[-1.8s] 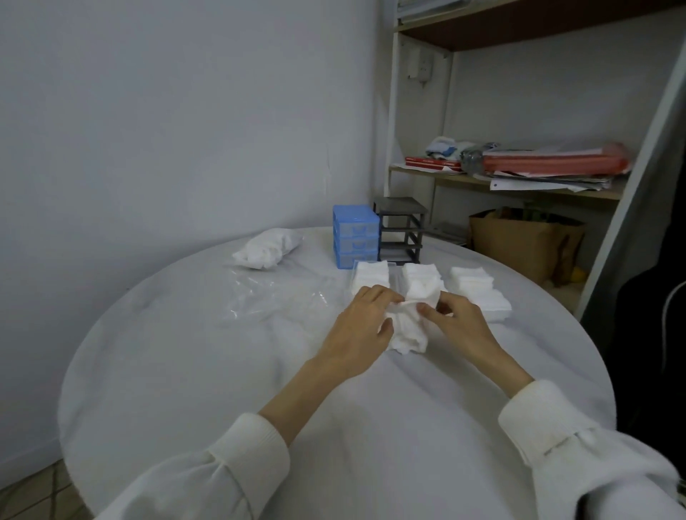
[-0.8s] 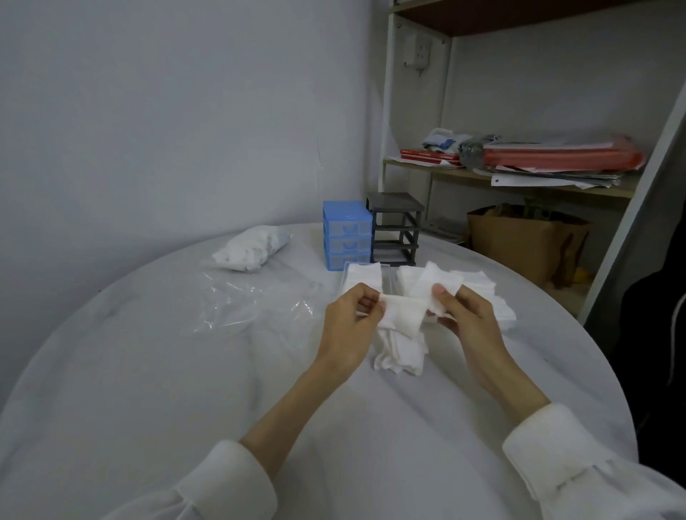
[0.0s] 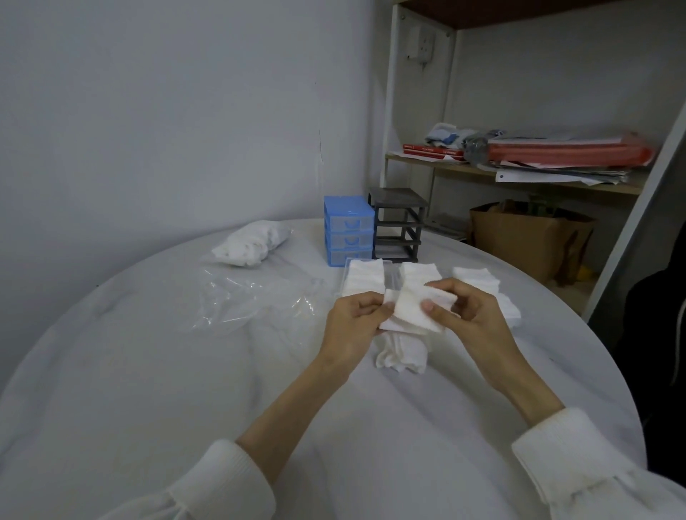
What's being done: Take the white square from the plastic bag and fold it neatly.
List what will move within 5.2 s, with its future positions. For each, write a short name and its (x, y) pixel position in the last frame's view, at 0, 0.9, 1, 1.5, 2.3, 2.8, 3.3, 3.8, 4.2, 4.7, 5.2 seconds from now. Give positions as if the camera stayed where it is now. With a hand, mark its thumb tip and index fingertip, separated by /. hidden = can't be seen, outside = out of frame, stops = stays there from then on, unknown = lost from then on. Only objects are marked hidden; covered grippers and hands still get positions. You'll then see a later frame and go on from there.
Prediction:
white cotton square: (398, 319) (410, 312) (401, 308) (370, 295) (371, 296) (369, 296) (388, 312) (374, 303) (374, 299) (404, 312) (417, 313)
white cotton square: (423, 307) (413, 309) (402, 306) (370, 294) (371, 295) (369, 295) (388, 311) (374, 302) (374, 298) hidden hidden
white cotton square: hidden hidden hidden (410, 347) (408, 332) (406, 348) (406, 337) (412, 331) (419, 325) (417, 309) (418, 312)
left hand: (391, 304)/(399, 305) (403, 300)/(409, 300) (392, 296)/(399, 297) (361, 287)/(365, 289) (360, 288)/(364, 288) (358, 289)/(362, 292) (380, 309)/(385, 308) (363, 297)/(367, 296) (362, 293)/(368, 292) (397, 303)/(410, 299) (406, 302)/(417, 300)
right hand: (419, 303)/(419, 292) (413, 305)/(424, 287) (416, 317)/(418, 297) (404, 336)/(411, 329) (409, 320)/(417, 313) (411, 326)/(413, 326) (418, 314)/(421, 312) (425, 319)/(405, 321) (421, 312)/(411, 302) (418, 304)/(433, 297) (417, 303)/(436, 295)

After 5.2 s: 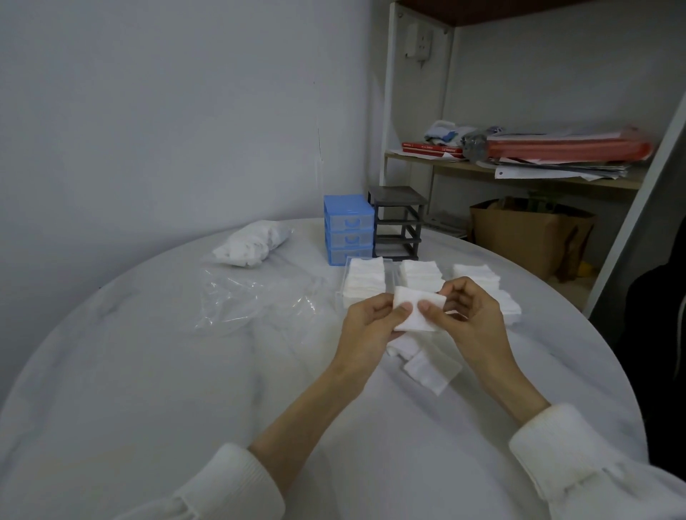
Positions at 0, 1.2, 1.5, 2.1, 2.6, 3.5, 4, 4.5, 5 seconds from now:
white cotton square: (418, 310) (493, 294) (495, 295) hidden hidden hidden hidden hidden hidden
white cotton square: (419, 309) (493, 293) (496, 294) hidden hidden hidden hidden hidden hidden
left hand: (407, 299)/(418, 297) (471, 289)/(487, 275) (496, 299)/(498, 274) (494, 319)/(497, 311) (495, 307)/(498, 285) (498, 306)/(499, 288) (502, 306)/(502, 290) (486, 298)/(492, 274) (450, 293)/(456, 260)
right hand: (418, 300)/(437, 292) (499, 288)/(511, 286) (504, 284)/(500, 283) (501, 282)/(496, 270) (485, 274)/(474, 268) (476, 272)/(472, 272) (488, 263)/(484, 258) (498, 275)/(493, 265) (491, 304)/(487, 296)

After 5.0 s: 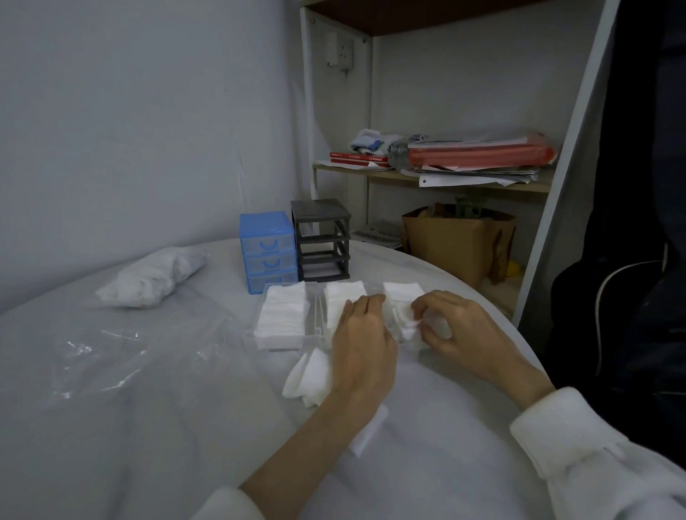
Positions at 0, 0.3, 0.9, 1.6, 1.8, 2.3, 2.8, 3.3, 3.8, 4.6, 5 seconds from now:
small bunch of white cotton squares: (309, 376) (309, 376) (309, 376) (309, 376) (309, 376) (309, 376) (315, 390) (311, 409) (303, 385) (261, 370) (253, 383)
white cotton square: hidden hidden hidden hidden hidden hidden hidden hidden (330, 366) (335, 338) (319, 301)
left hand: (374, 320)/(378, 281) (369, 299)/(368, 273) (370, 311)/(360, 281) (309, 300)/(303, 278) (308, 306)/(302, 280) (308, 280)/(311, 262) (310, 360)/(315, 339) (303, 369)/(294, 380) (299, 353)/(297, 356) (273, 340)/(269, 335) (254, 352)/(268, 342)
right hand: (419, 326)/(414, 317) (398, 302)/(398, 274) (382, 313)/(387, 288) (320, 308)/(329, 282) (315, 313)/(329, 288) (327, 299)/(322, 280) (338, 393)/(343, 371) (347, 384)/(343, 372) (333, 347)/(333, 344) (341, 322)/(350, 306) (334, 293)/(327, 285)

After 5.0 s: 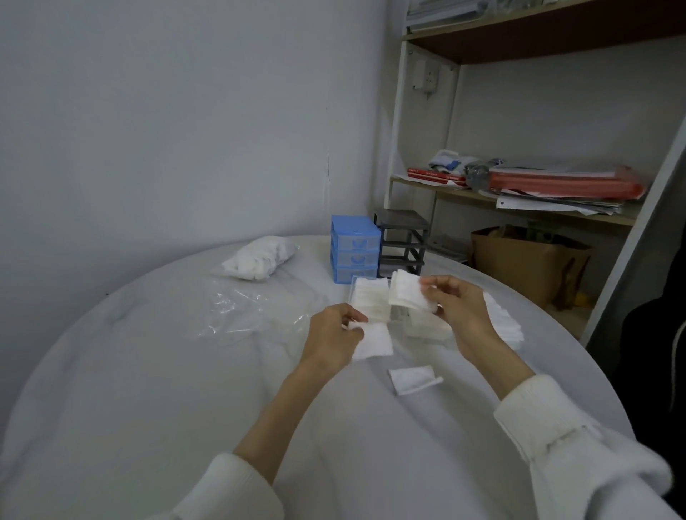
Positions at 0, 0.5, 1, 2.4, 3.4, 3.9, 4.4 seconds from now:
small bunch of white cotton squares: (371, 340) (370, 352) (372, 351) (383, 330) (399, 334) (390, 325) (388, 334)
white cotton square: (412, 292) (371, 292) stops
left hand: (353, 325)/(364, 319) (349, 327)/(357, 315) (339, 328)/(356, 318) (380, 331)/(369, 317) (373, 340)/(375, 339) (373, 328)/(375, 327) (384, 321)/(382, 318)
right hand: (422, 288)/(418, 280) (379, 290)/(379, 282) (356, 302)/(358, 301) (380, 312)/(378, 309) (418, 307)/(413, 310) (402, 313)/(403, 317) (389, 317)/(395, 315)

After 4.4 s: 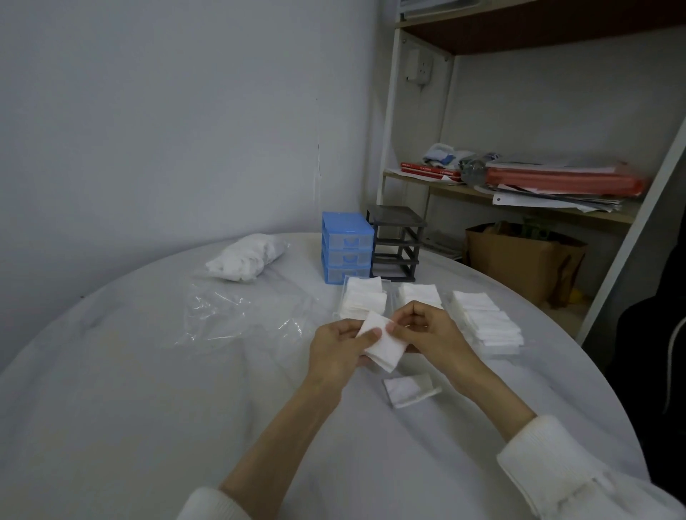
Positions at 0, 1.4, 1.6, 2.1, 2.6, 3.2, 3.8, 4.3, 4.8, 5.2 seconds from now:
clear drawer of white squares: (422, 300) (422, 300) (422, 300) (422, 300) (422, 300) (422, 300) (422, 300) (422, 300) (422, 300) (417, 313)
small bunch of white cotton squares: (383, 341) (365, 286) (364, 288) hidden hidden hidden hidden hidden hidden hidden
white cotton square: (411, 390) (381, 353) (380, 349) (367, 347) (377, 336) (443, 291) (422, 289) (418, 286) hidden hidden
left hand: (379, 327)/(376, 323) (369, 341)/(371, 342) (366, 338)/(368, 339) (354, 338)/(358, 337) (363, 326)/(370, 328) (418, 304)/(420, 286) (437, 324)/(435, 338) (399, 321)/(406, 311) (377, 298)/(381, 270) (387, 291)/(378, 268)
right hand: (384, 323)/(390, 320) (377, 284)/(372, 280) (370, 266)/(363, 257) (347, 296)/(346, 276) (359, 285)/(351, 285) (450, 286)/(455, 276) (431, 284)/(428, 280) (432, 277)/(424, 272) (401, 289)/(404, 270) (393, 303)/(398, 285)

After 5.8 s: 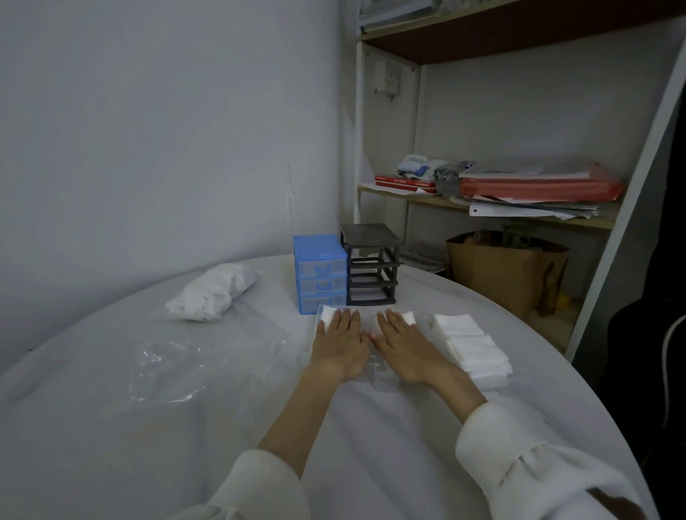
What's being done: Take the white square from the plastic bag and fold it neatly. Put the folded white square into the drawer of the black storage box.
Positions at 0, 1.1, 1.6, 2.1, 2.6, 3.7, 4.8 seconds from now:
black storage box frame: (371, 263) (371, 263) (371, 263) (373, 263) (386, 267) (426, 300) (423, 298)
clear drawer of white squares: (472, 351) (472, 351) (472, 351) (470, 341) (476, 339) (472, 332) (458, 318)
clear drawer of white squares: (397, 348) (350, 349) (357, 351) stops
clear drawer of white squares: (337, 341) (295, 342) (287, 331) stops
left hand: (364, 328)/(354, 306) (318, 330)/(312, 304) (361, 282)/(362, 258) (370, 255)/(373, 225) (372, 258)/(386, 239) (423, 277)/(433, 262) (421, 279)/(432, 264)
right hand: (371, 333)/(379, 309) (331, 332)/(340, 307) (413, 329)/(422, 292) (429, 342)/(434, 298) (451, 361)/(457, 307) (432, 353)/(451, 298) (433, 322)/(438, 287)

